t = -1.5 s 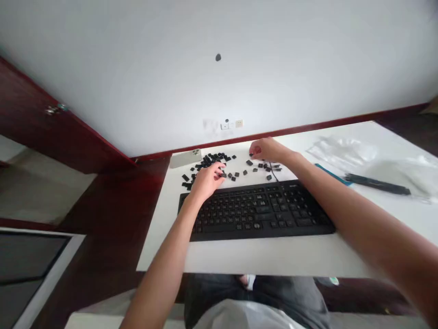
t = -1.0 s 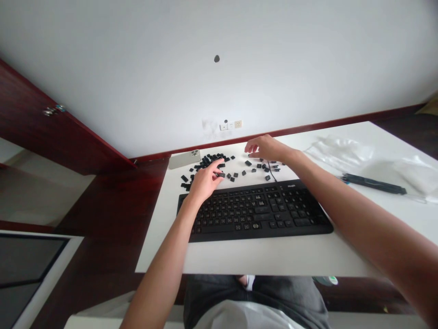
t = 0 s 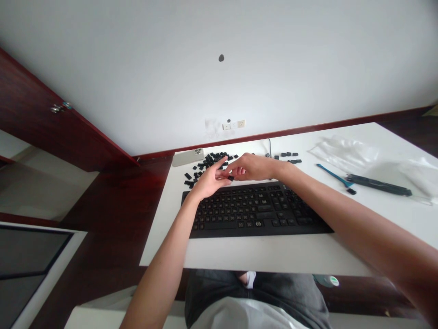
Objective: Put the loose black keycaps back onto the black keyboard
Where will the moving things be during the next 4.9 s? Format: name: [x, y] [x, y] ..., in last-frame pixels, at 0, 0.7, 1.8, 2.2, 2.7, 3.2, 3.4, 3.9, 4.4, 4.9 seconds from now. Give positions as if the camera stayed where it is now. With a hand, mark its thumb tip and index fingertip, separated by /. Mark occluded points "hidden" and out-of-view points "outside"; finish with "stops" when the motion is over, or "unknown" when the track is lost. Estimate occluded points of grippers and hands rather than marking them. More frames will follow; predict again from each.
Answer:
small black keycap: [231, 178] [243, 157] hidden hidden hidden hidden hidden hidden hidden hidden
wide black keycap: hidden hidden [233, 166] [233, 157] [231, 164] [228, 165] [230, 166] [230, 165] [228, 170] [202, 208]
left hand: [231, 183]/[227, 157] [220, 168]/[219, 156] [216, 170]/[219, 167] [225, 169]/[226, 154] [228, 166]/[228, 161] [227, 169]/[226, 164] [228, 169]/[226, 165] [229, 170]/[226, 165] [183, 147]/[184, 151] [182, 152]/[183, 156]
right hand: [237, 178]/[226, 180] [248, 158]/[241, 156] [236, 167]/[234, 165] [233, 157]/[235, 163] [232, 161]/[231, 166] [232, 167]/[231, 165] [235, 169]/[229, 165] [235, 167]/[227, 165] [233, 172]/[226, 170] [203, 214]/[199, 212]

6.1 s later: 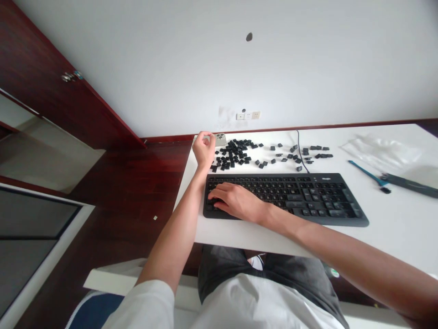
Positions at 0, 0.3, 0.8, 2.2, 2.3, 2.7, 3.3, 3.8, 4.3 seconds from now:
wide black keycap: hidden hidden [295, 168] [307, 165] [310, 161] [311, 161] [305, 157] [295, 179] [292, 183]
left hand: [213, 135]/[213, 140] [214, 136]/[214, 139] [218, 137]/[217, 139] [241, 147]/[241, 149] [244, 149]/[243, 151] [246, 151]/[244, 153] [242, 148]/[240, 151] [212, 141]/[210, 143] [213, 141]/[212, 144]
right hand: [216, 204]/[210, 201] [219, 203]/[210, 198] [299, 172]/[291, 167] [314, 169]/[303, 165] [316, 166]/[305, 162] [318, 164]/[309, 162] [313, 162]/[305, 158] [301, 181]/[292, 178] [298, 186]/[295, 183]

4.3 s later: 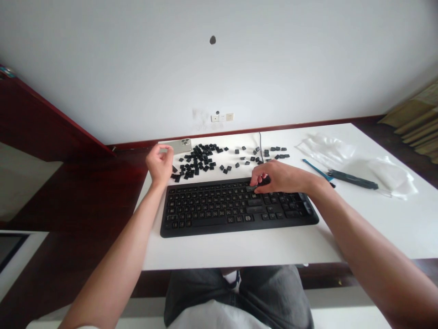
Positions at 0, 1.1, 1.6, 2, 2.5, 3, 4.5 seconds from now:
left hand: [172, 149]/[172, 152] [176, 150]/[176, 153] [206, 167]/[207, 168] [232, 190]/[238, 185] [238, 197]/[246, 184] [240, 200]/[247, 188] [239, 202]/[248, 188]

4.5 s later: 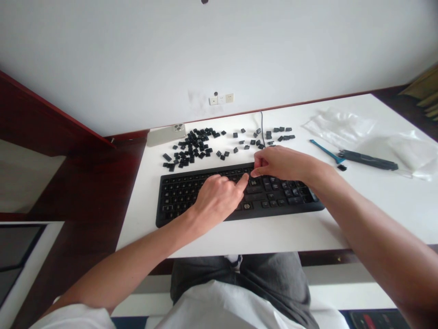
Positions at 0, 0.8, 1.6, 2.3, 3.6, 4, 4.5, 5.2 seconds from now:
black keycap: hidden [165, 166] [167, 165] [186, 153] hidden hidden hidden hidden
left hand: [238, 190]/[246, 175] [211, 162]/[217, 161] [170, 170]/[172, 166] [185, 154]/[191, 160] [184, 138]/[185, 140] [187, 150]/[186, 150] [179, 153]/[178, 152] [188, 158]/[189, 156]
right hand: [253, 172]/[261, 172] [250, 168]/[261, 166] [245, 154]/[254, 156] [232, 166]/[237, 169] [274, 131]/[272, 131] [278, 136]/[279, 137] [274, 136]/[276, 138] [239, 144]/[234, 145]

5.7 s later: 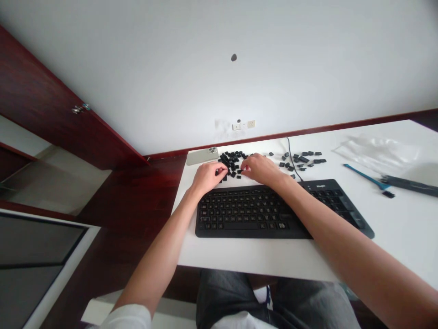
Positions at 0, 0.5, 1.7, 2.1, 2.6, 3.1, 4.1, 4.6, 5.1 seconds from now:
medium black keycap: [240, 171] [243, 167] [238, 165] [234, 165] [228, 169] [230, 168] stops
left hand: [227, 172]/[228, 172] [239, 175]/[241, 163] [239, 172]/[236, 163] [231, 163]/[234, 162] [226, 161]/[231, 165] [226, 166]/[229, 165] [222, 159]/[222, 168] [218, 156]/[216, 169] [230, 167]/[227, 176]
right hand: [244, 171]/[242, 171] [243, 165]/[246, 172] [242, 164]/[243, 163] [237, 164]/[238, 160] [230, 172]/[231, 167] [233, 171]/[230, 167] [234, 172]/[226, 167] [235, 173]/[228, 167] [236, 173]/[226, 156]

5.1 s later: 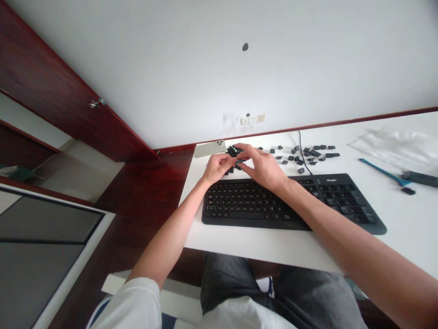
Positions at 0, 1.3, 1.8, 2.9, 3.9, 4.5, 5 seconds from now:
medium black keycap: [239, 162] [280, 161] [289, 215] [275, 215] [279, 214] [279, 216] [278, 218]
right hand: [243, 164]/[234, 147] [284, 166]/[278, 163] [297, 221]/[286, 218] [285, 219]/[274, 217] [285, 218]/[275, 210] [286, 219]/[277, 216] [284, 220]/[276, 218]

